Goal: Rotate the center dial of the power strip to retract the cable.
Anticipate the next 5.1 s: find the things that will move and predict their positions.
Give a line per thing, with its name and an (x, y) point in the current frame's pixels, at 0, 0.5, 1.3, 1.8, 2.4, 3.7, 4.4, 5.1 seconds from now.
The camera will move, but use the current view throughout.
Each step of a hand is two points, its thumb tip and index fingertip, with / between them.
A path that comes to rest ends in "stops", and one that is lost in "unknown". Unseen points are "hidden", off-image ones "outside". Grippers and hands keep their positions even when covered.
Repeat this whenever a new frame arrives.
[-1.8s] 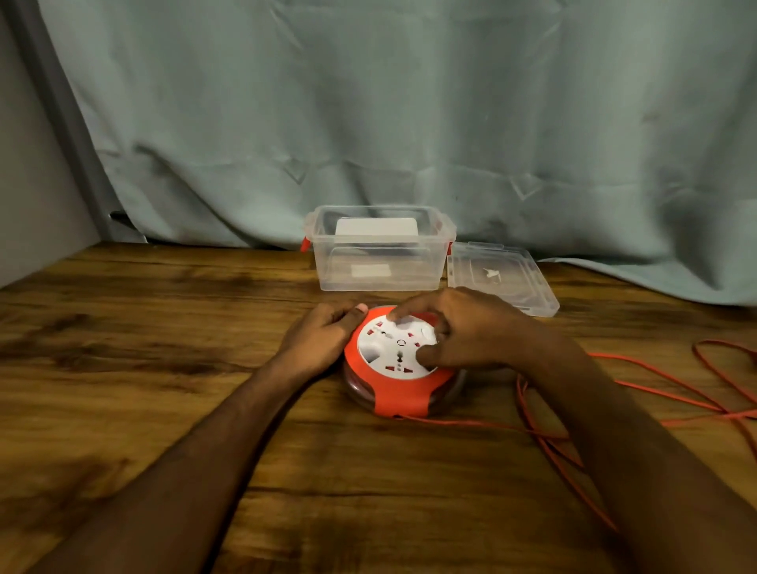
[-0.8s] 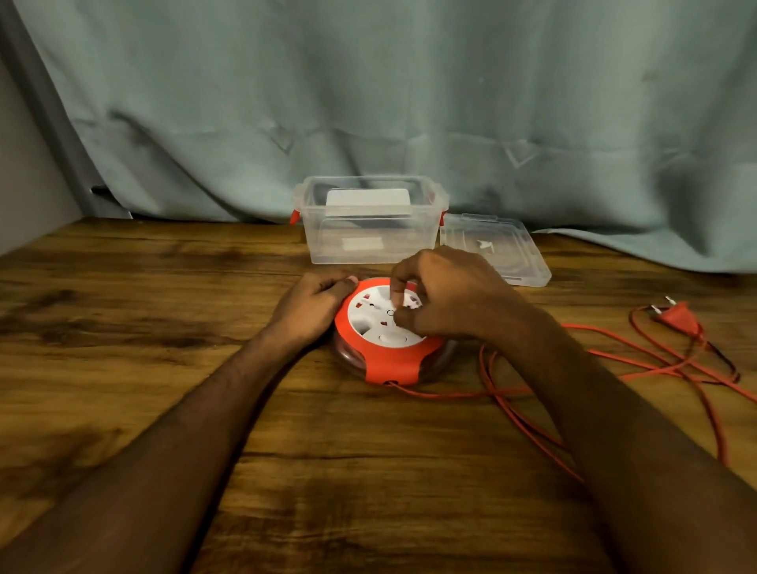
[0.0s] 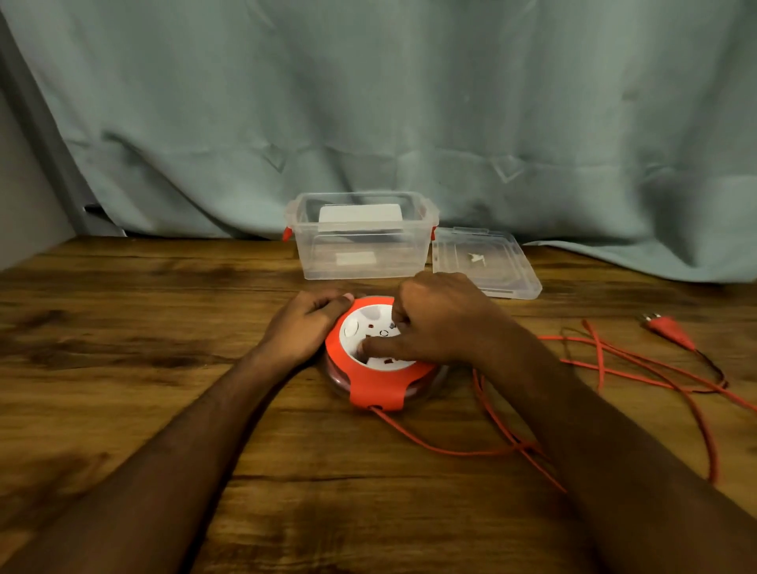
round orange and white power strip reel: (383, 343) (383, 344) (381, 345) (383, 347) (380, 350) (378, 359) (378, 352) (383, 351)
left hand: (353, 291)/(370, 292) (352, 293)/(370, 293) (353, 289)/(369, 293) (348, 294)/(371, 300) (352, 292)/(368, 306) (361, 290)/(365, 316) (349, 299)/(365, 305) (345, 299)/(367, 307)
right hand: (356, 347)/(408, 325) (404, 339)/(377, 305) (363, 356)/(415, 330) (403, 341)/(374, 307) (383, 364)/(400, 323) (397, 362)/(373, 321) (368, 369)/(413, 334) (405, 337)/(370, 310)

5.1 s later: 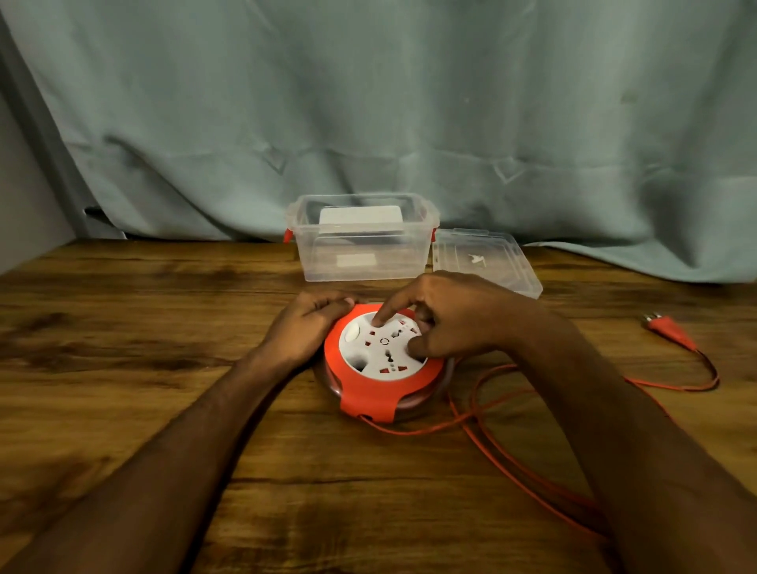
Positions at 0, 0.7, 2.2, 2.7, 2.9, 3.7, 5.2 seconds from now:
right hand: (406, 339)/(371, 312) (387, 367)/(395, 327) (399, 369)/(379, 325) (358, 369)/(421, 345) (363, 352)/(410, 347) (389, 372)/(391, 331) (384, 374)/(388, 328)

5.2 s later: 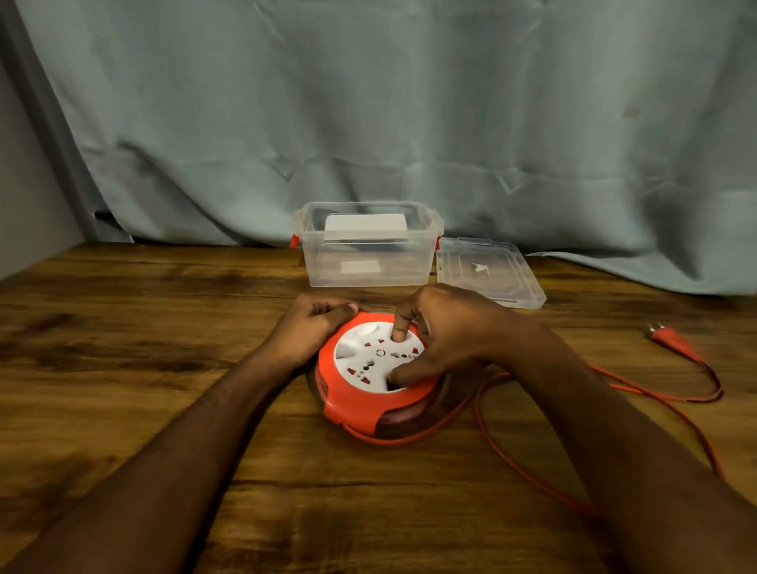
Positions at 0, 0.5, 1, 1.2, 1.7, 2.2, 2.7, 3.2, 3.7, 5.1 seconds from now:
right hand: (388, 379)/(393, 334) (351, 363)/(412, 343) (409, 355)/(375, 324) (405, 365)/(376, 326) (387, 383)/(398, 339) (351, 367)/(414, 354) (406, 372)/(374, 336) (371, 388)/(425, 358) (417, 358)/(377, 337) (411, 359)/(370, 327)

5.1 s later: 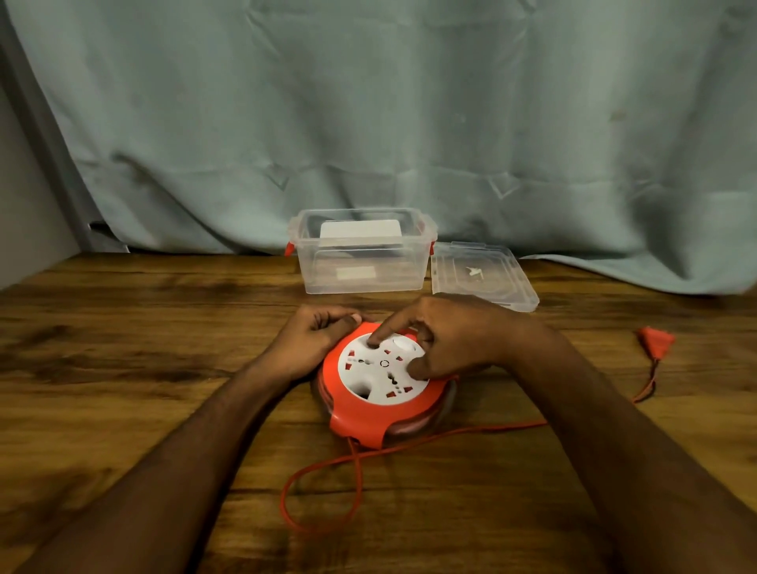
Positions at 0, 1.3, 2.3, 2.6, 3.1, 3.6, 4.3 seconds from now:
round orange and white power strip reel: (384, 374) (372, 360) (350, 300) (338, 294) (353, 334) (371, 368) (368, 361)
left hand: (352, 317)/(373, 318) (354, 318)/(360, 310) (303, 286)/(311, 281) (293, 285)/(301, 278) (306, 295)/(320, 294) (341, 308)/(353, 312) (333, 306)/(347, 309)
right hand: (405, 364)/(365, 334) (339, 365)/(401, 342) (357, 379)/(339, 333) (349, 403)/(346, 416) (414, 358)/(422, 359) (386, 375)/(370, 332) (353, 376)/(397, 340)

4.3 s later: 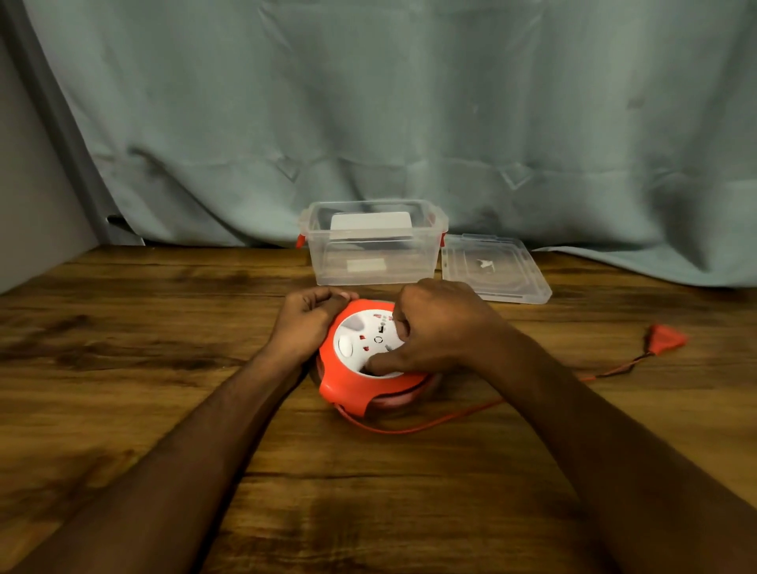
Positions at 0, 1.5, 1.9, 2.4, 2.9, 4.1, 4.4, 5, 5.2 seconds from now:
round orange and white power strip reel: (378, 350) (382, 362) (382, 361) (381, 367) (378, 363) (373, 344) (376, 342) (376, 365) (374, 365)
left hand: (344, 297)/(358, 299) (354, 304)/(369, 305) (354, 303)/(369, 306) (359, 308)/(370, 310) (352, 302)/(363, 305) (345, 292)/(357, 308) (345, 288)/(356, 310) (354, 308)/(363, 326) (355, 304)/(364, 323)
right hand: (364, 364)/(408, 330) (369, 382)/(419, 356) (369, 356)/(399, 349) (403, 377)/(375, 337) (392, 376)/(378, 327) (354, 352)/(402, 323) (347, 345)/(406, 324) (398, 370)/(370, 328) (392, 374)/(374, 326)

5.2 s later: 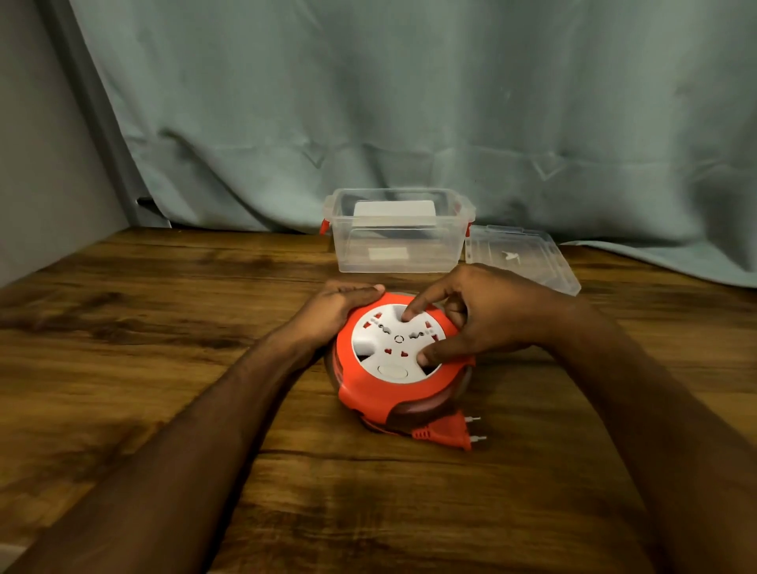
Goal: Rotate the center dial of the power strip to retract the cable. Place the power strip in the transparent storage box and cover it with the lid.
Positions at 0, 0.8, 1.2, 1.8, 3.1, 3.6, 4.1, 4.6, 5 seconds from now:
round orange and white power strip reel: (399, 352) (397, 322) (399, 325) (409, 398) (411, 406) (410, 406) (418, 412) (395, 174) (384, 286)
transparent storage box with red latches: (397, 230) (397, 230) (397, 230) (397, 230) (393, 278) (383, 279) (397, 278) (405, 286) (407, 300)
left hand: (380, 291)/(388, 310) (359, 272)/(374, 281) (360, 276)/(364, 288) (372, 335)/(373, 360) (334, 282)/(317, 250) (319, 284)/(304, 257) (322, 294)/(312, 260) (327, 296)/(320, 263) (336, 299)/(312, 277)
right hand: (418, 361)/(399, 313) (369, 309)/(416, 288) (402, 282)/(419, 283) (413, 355)/(431, 343) (464, 299)/(504, 250) (399, 361)/(440, 353) (418, 359)/(432, 343) (366, 154)/(354, 105) (364, 262)/(348, 221)

